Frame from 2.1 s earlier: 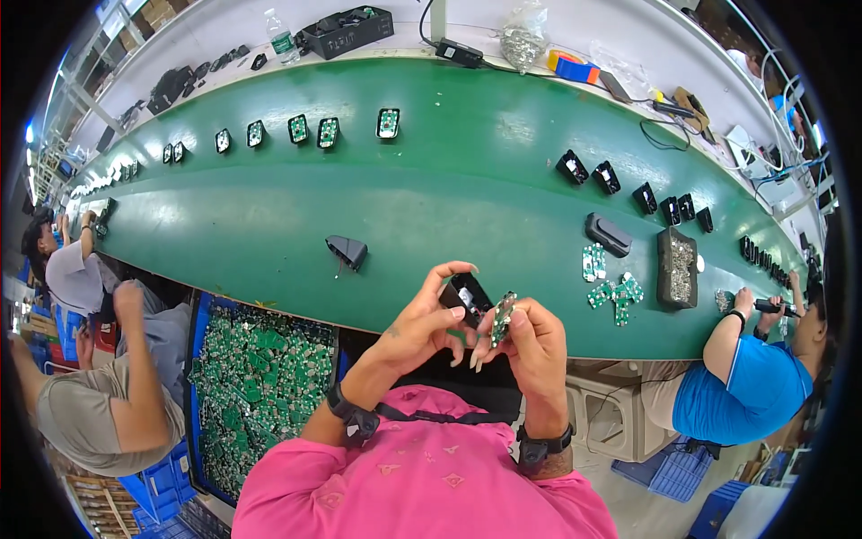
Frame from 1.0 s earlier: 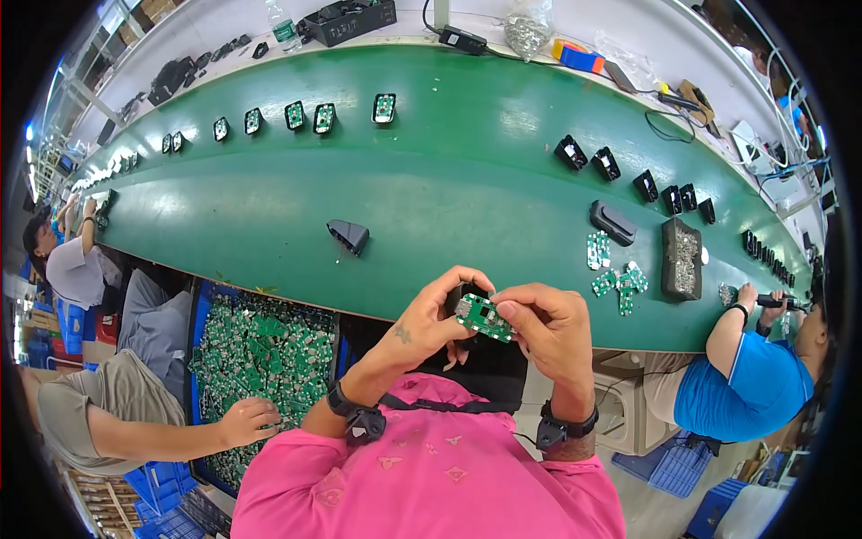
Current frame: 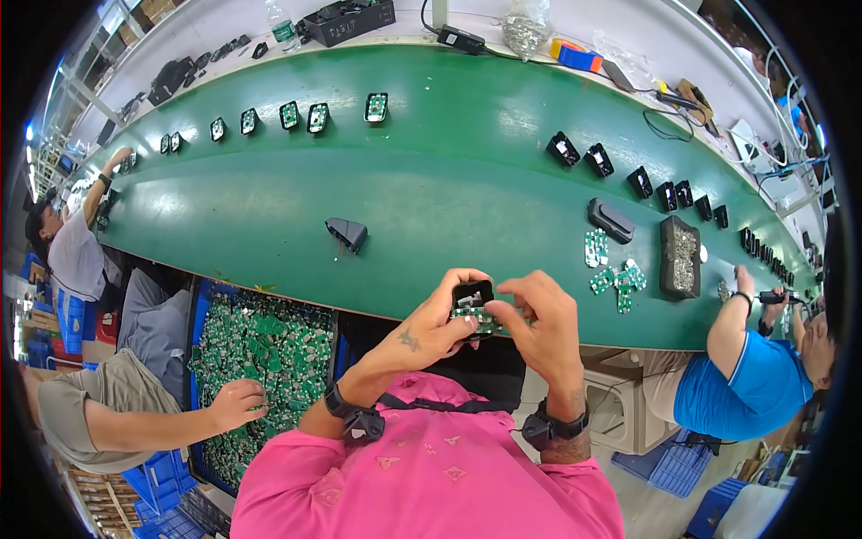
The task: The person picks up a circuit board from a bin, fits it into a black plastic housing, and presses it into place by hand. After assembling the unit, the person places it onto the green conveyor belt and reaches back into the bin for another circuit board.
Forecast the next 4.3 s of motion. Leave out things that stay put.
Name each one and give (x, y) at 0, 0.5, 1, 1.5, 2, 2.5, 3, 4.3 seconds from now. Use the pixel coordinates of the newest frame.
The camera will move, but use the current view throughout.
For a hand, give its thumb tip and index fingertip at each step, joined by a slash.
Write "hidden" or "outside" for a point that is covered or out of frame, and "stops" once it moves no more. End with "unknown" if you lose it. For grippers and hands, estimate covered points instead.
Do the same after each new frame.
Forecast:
black plastic housing: (471, 299) (477, 295) (483, 291) (500, 300) (499, 292) (514, 304) (519, 298) (514, 288)
green circuit board: (478, 317) (476, 312) (487, 309) (499, 319) (503, 308) (510, 325) (521, 315) (507, 315)
left hand: (475, 324)/(484, 283) (481, 321)/(484, 274) (477, 320)/(477, 257) (488, 327)/(496, 266) (490, 320)/(490, 257) (499, 334)/(506, 268) (507, 329)/(514, 273) (499, 310)/(511, 251)
right hand: (495, 307)/(499, 293) (491, 311)/(489, 310) (495, 326)/(499, 324) (508, 336)/(512, 333) (505, 326)/(509, 323) (518, 338)/(520, 338) (519, 329)/(522, 327) (514, 309)/(524, 318)

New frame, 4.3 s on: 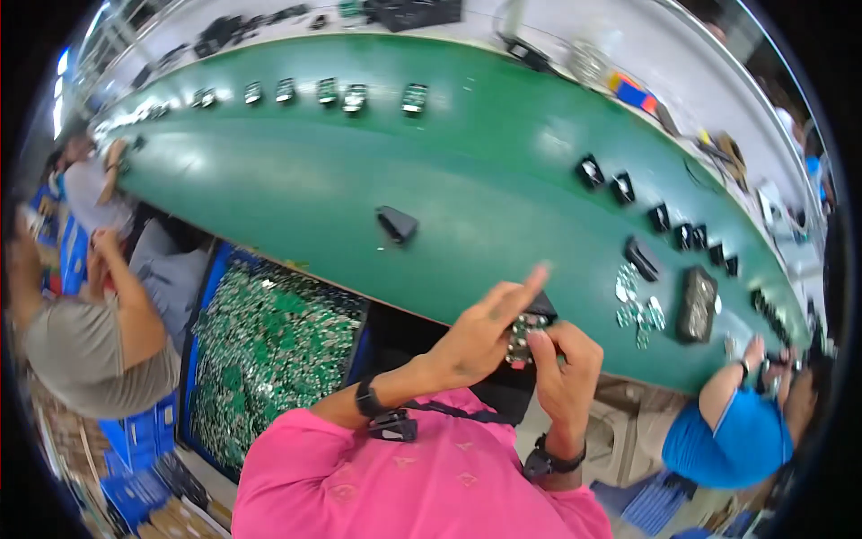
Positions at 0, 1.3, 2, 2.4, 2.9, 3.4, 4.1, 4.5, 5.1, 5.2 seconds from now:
black plastic housing: (537, 313) (507, 299) (481, 135) stops
green circuit board: (525, 338) (507, 298) (482, 134) stops
black plastic housing: (396, 224) (396, 224) (429, 247) (544, 318) (547, 324) (550, 326) (548, 328) (554, 336) stops
green circuit board: (628, 315) (628, 315) (628, 315) (628, 315) (643, 335) (545, 350) (550, 335) (545, 347) (549, 344) (551, 344)
left hand: (517, 331)/(542, 275) (498, 301)/(508, 269) (407, 242)/(416, 228) (530, 331)/(540, 295) (528, 312)/(547, 305) (532, 321)/(550, 315) (532, 343)/(542, 319) (537, 351)/(550, 323) (542, 350)/(547, 321) (543, 350)/(550, 316)
right hand: (532, 333)/(540, 343) (518, 293)/(518, 267) (465, 206)/(480, 194) (554, 316)/(539, 325) (634, 345)/(643, 349) (565, 359)/(569, 345) (559, 350)/(568, 331) (557, 346)/(563, 342) (556, 355)/(552, 350) (567, 355)/(560, 352)

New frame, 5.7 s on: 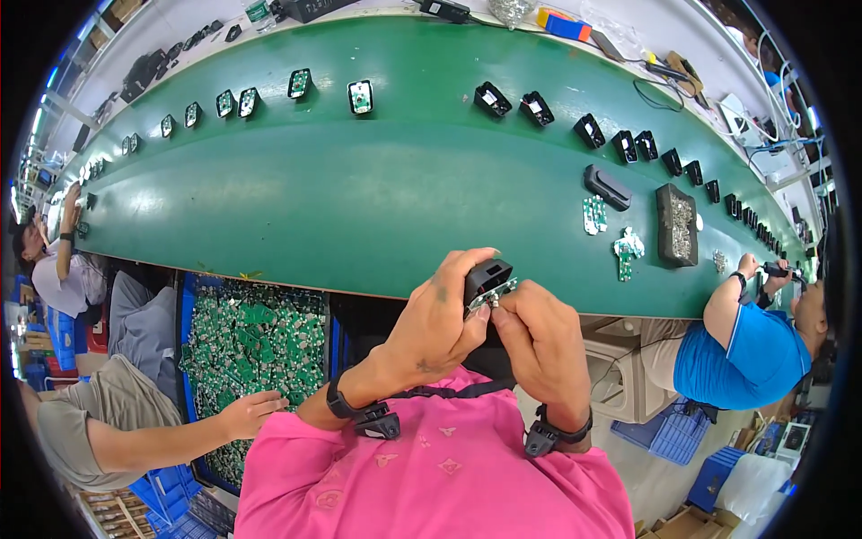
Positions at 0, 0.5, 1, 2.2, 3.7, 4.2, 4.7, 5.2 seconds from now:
black plastic housing: (488, 279) (498, 293) (491, 274) (505, 274) (511, 269) (503, 262) (521, 275) (529, 265)
green circuit board: (494, 294) (502, 306) (499, 290) (509, 290) (518, 281) (511, 276) (552, 282) (539, 286)
left hand: (477, 306)/(479, 248) (483, 320)/(497, 263) (489, 304)/(485, 247) (497, 301)/(496, 249) (508, 297)/(502, 254) (506, 290)/(501, 245) (520, 291)/(524, 246) (518, 281)/(526, 238)
right hand: (499, 311)/(503, 308) (511, 326)/(514, 323) (518, 300)/(518, 294) (524, 319)/(529, 314) (528, 299)/(528, 290) (529, 283)/(531, 283) (560, 272)/(554, 293) (543, 283)/(545, 296)

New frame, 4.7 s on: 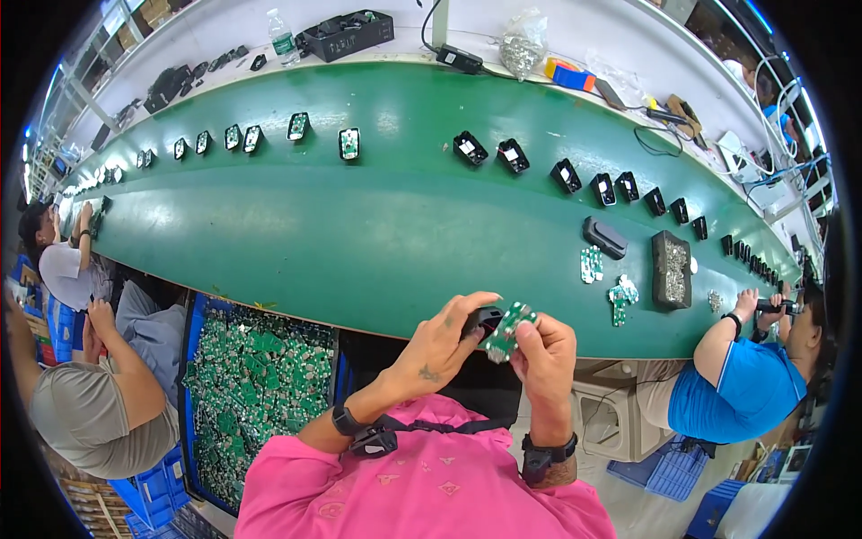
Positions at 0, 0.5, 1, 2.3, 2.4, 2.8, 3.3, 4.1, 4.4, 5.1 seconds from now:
black plastic housing: (482, 322) (488, 314) (494, 312) (506, 318) (506, 317) (507, 314) (490, 320) (490, 315) (502, 320) (511, 317)
left hand: (482, 337)/(487, 295) (478, 328)/(487, 288) (483, 329)/(491, 297) (497, 320)/(500, 311) (498, 320)/(500, 310) (502, 319)/(500, 301) (493, 302)/(498, 286) (501, 347)/(506, 282) (502, 329)/(504, 289) (505, 332)/(512, 293)
right hand: (517, 322)/(511, 341) (500, 332)/(503, 343) (504, 326)/(508, 340) (517, 317)/(517, 313) (518, 316)/(517, 313) (520, 322)/(524, 307) (529, 329)/(527, 328) (525, 337)/(521, 339) (520, 342)/(520, 349) (526, 333)/(529, 347)

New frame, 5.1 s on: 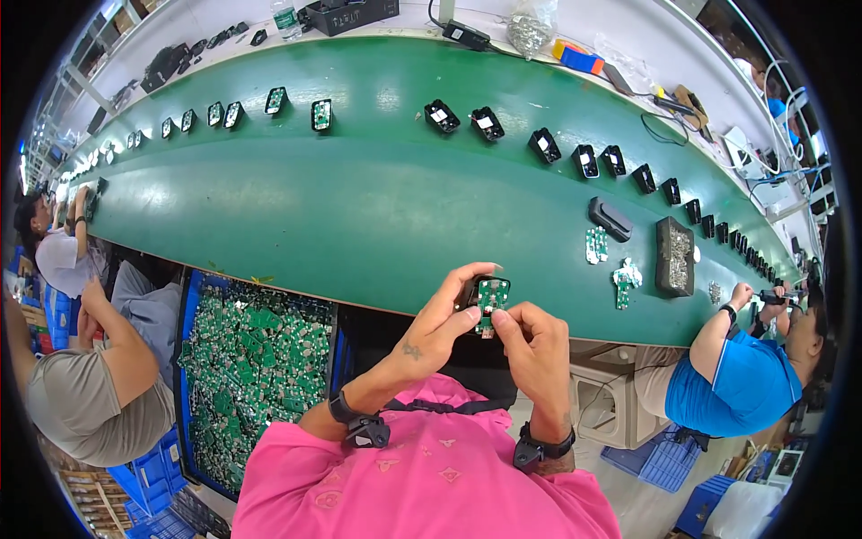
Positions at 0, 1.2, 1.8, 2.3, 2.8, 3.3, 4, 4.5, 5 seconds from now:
black plastic housing: (322, 116) (322, 116) (322, 116) (324, 109) (323, 103) (328, 101) (322, 94) stops
green circuit board: (322, 115) (322, 115) (322, 115) (325, 108) (323, 100) (328, 100) (322, 93) stops
black plastic housing: (486, 295) (476, 279) (380, 116) (379, 118) (379, 118) (379, 118) (379, 118) (374, 111) (375, 108)
green circuit board: (492, 305) (477, 280) (381, 115) (379, 116) (379, 116) (379, 116) (379, 116) (374, 108) (375, 106)
left hand: (476, 311)/(486, 270) (464, 278)/(469, 251) (373, 106)/(369, 106) (323, 132)/(310, 107) (325, 112)/(310, 93) (341, 95)/(326, 101) (326, 110)/(320, 90) (389, 99)/(365, 113) (390, 99)/(365, 111)
right hand: (498, 314)/(503, 329) (485, 275)/(484, 245) (455, 248)/(456, 238) (428, 364)/(412, 359) (474, 281)/(460, 282) (447, 259)/(444, 257) (447, 259)/(446, 257) (450, 256)/(448, 254) (454, 258)/(453, 254)

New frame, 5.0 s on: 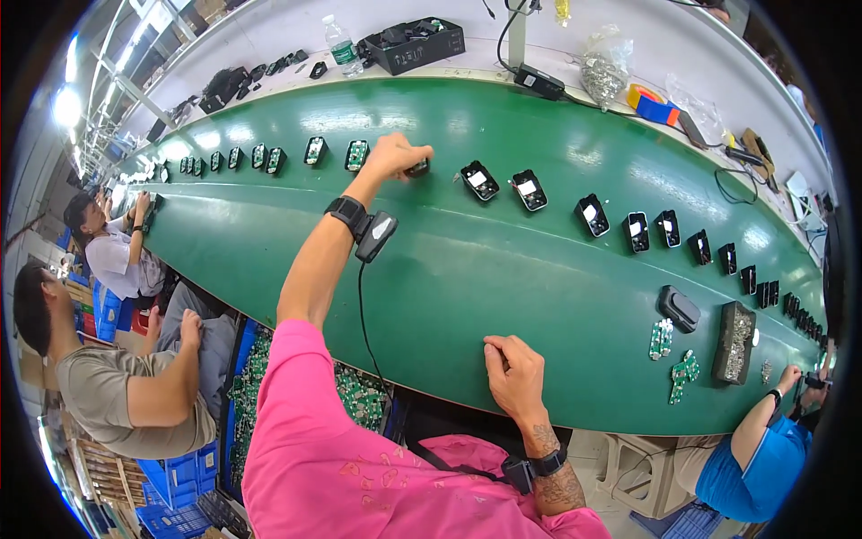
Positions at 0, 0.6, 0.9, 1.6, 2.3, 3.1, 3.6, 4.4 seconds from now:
black plastic housing: (416, 166) (398, 157) stops
green circuit board: (416, 163) (398, 155) stops
black plastic housing: (480, 181) (473, 189) (514, 323) (555, 386) (548, 384) (565, 392) (579, 386) (595, 389)
green circuit board: (657, 340) (657, 340) (657, 340) (663, 341) (617, 401) (555, 398) (566, 390) (582, 391)
left hand: (433, 154)/(407, 167) (484, 211)/(460, 176) (492, 345)/(494, 302) (543, 416)/(547, 344) (540, 411)/(543, 348) (552, 406)/(561, 362) (557, 399)/(568, 351) (570, 405)/(588, 357)
right hand: (491, 346)/(490, 341) (498, 337)/(499, 332) (503, 333)/(507, 325) (665, 344)/(683, 331) (635, 402)/(639, 397) (580, 397)/(583, 386) (577, 406)/(579, 406) (591, 402)/(593, 403)

